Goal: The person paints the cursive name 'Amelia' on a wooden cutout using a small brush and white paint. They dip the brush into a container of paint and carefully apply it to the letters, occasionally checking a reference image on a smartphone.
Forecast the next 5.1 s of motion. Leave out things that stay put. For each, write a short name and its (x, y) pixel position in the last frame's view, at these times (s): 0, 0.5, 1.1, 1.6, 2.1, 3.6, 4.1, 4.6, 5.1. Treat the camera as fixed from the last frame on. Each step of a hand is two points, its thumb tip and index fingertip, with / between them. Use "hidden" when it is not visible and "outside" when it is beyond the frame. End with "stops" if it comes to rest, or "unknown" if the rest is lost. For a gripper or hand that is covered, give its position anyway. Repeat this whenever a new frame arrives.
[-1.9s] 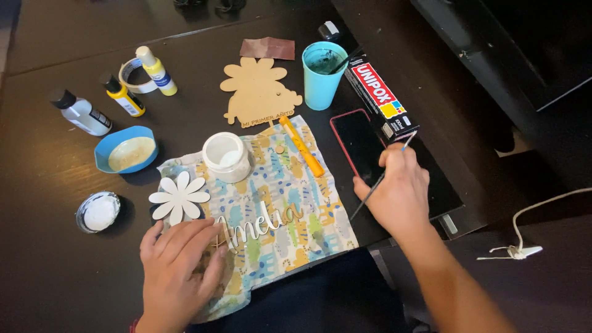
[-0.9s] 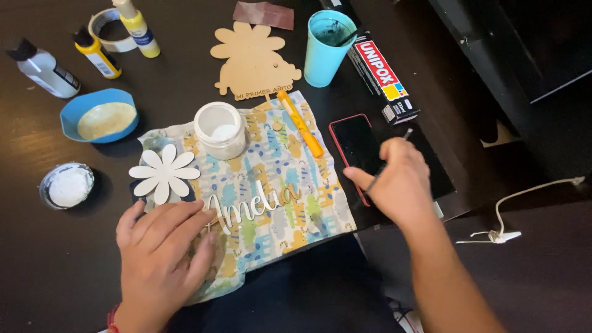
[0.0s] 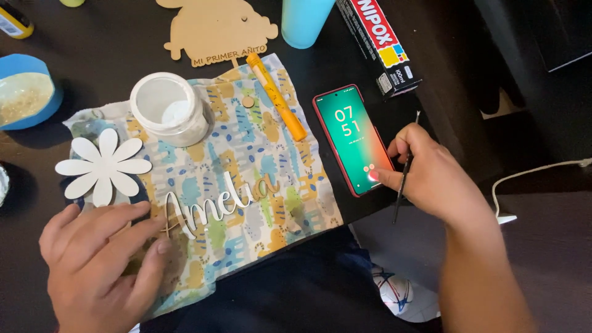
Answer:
thin black paintbrush: (406, 168) (402, 190) (399, 190) (399, 190) (401, 189) (441, 177) (426, 185) (407, 194) (384, 205)
smartphone in red case: (352, 141) (354, 141) (354, 142) (352, 141) (354, 140) (352, 122) stops
left hand: (160, 235)/(159, 227) (153, 236)/(151, 229) (144, 238)/(146, 227) (140, 238)/(144, 228) (140, 244)/(145, 231) outside/(60, 306) (159, 268)/(141, 248) (150, 270)/(154, 269) (198, 299)/(202, 287)
right hand: (373, 175)/(398, 161) (363, 208)/(402, 178) (356, 206)/(398, 181) (355, 206)/(397, 180) (357, 206)/(399, 177) (393, 201)/(432, 191) unknown

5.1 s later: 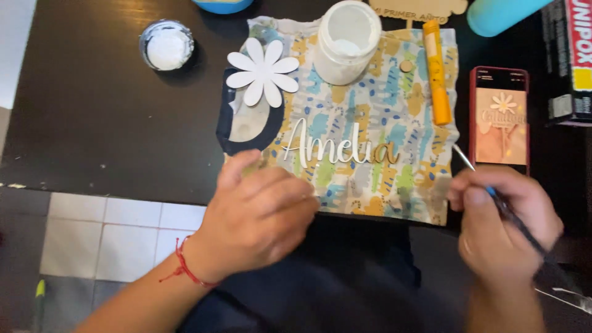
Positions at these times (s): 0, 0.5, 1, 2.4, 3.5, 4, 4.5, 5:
thin black paintbrush: (518, 222) (514, 143) (560, 15) (431, 28) (489, 1) outside (519, 153) (479, 150)
white paint jar: (347, 43) (347, 43) (347, 43) (355, 58) (352, 59) (350, 54) (356, 51) (356, 51)
left hand: (305, 213)/(315, 204) (338, 218)/(342, 207) (349, 42)/outside (361, 71)/outside (354, 76)/outside (345, 85)/outside (337, 83)/(342, 53) (339, 132)/(317, 154)
right hand: (472, 184)/(475, 179) (416, 148)/(424, 143) (480, 21)/(489, 16) (370, 22)/(383, 30) outside/(434, 11) outside (475, 153)/(502, 138) (430, 143)/(443, 138)

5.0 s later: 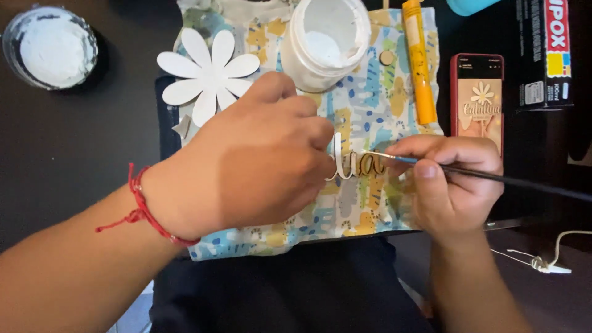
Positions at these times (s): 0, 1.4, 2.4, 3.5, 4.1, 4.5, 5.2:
thin black paintbrush: (481, 175) (459, 163) (449, 174) (448, 160) (445, 164) (456, 164) (447, 164)
left hand: (317, 157)/(294, 185) (310, 161)/(292, 168) (301, 150)/(292, 169) (305, 155)/(293, 169) stops
right hand: (425, 166)/(436, 156) (399, 172)/(400, 160) (389, 166)/(390, 161) (381, 161)/(387, 155) (384, 162)/(392, 155) (406, 153)/(418, 145) (381, 152)/(390, 153)

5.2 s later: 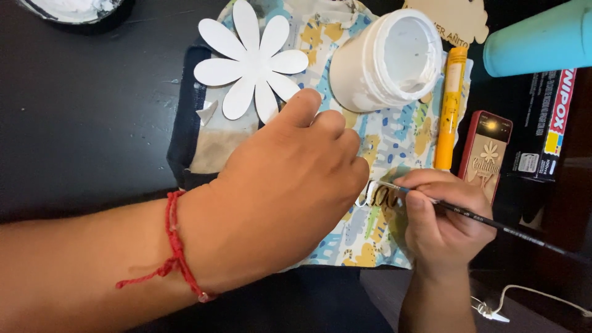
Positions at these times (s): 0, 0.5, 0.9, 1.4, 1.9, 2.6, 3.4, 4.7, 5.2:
thin black paintbrush: (481, 219) (481, 222) (477, 227) (482, 231) (483, 226) (470, 245) (478, 231) (473, 238) (473, 241)
right hand: (414, 190)/(421, 193) (419, 192)/(425, 195) (419, 193)/(425, 197) (418, 209)/(424, 211) (420, 200)/(425, 203) (402, 206)/(412, 206) (409, 213)/(414, 214) (413, 213)/(416, 214) (408, 217)/(409, 221)

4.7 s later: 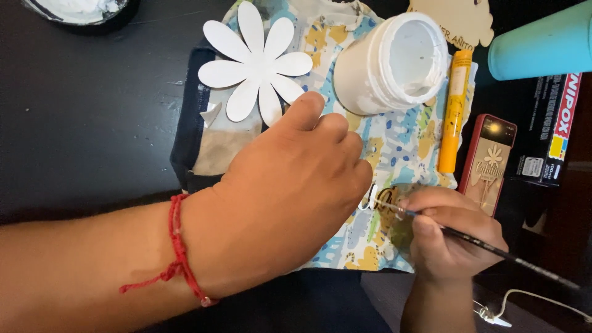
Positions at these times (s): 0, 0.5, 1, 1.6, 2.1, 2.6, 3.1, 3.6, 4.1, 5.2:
thin black paintbrush: (479, 243) (479, 246) (480, 247) (483, 228) (488, 225) (490, 224) (487, 221) (484, 226) stops
right hand: (418, 218)/(421, 218) (413, 221)/(414, 225) (409, 221)/(410, 226) (413, 194)/(419, 197) (419, 197)/(422, 199) (422, 196)/(421, 198) (419, 188)/(422, 193) (416, 188)/(422, 192) (421, 192)/(426, 196) (431, 202)/(439, 199)

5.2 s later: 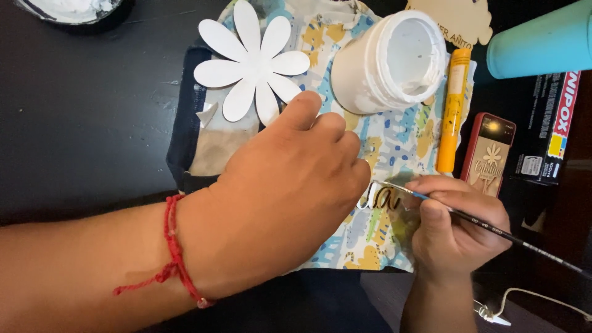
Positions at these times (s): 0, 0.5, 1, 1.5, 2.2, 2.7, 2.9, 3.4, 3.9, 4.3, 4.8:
thin black paintbrush: (481, 224) (480, 241) (479, 248) (455, 263) (465, 248) (438, 264) (419, 268) (434, 265) (418, 269) (430, 272) (438, 261)
right hand: (429, 202)/(437, 199) (409, 210)/(412, 214) (408, 214)/(412, 219) (391, 224)/(398, 231) (397, 213)/(402, 220) (398, 224)/(398, 236) (383, 234)/(395, 246) (390, 233)/(398, 243) (382, 233)/(393, 244) (393, 241)/(401, 245) (397, 237)/(404, 242)

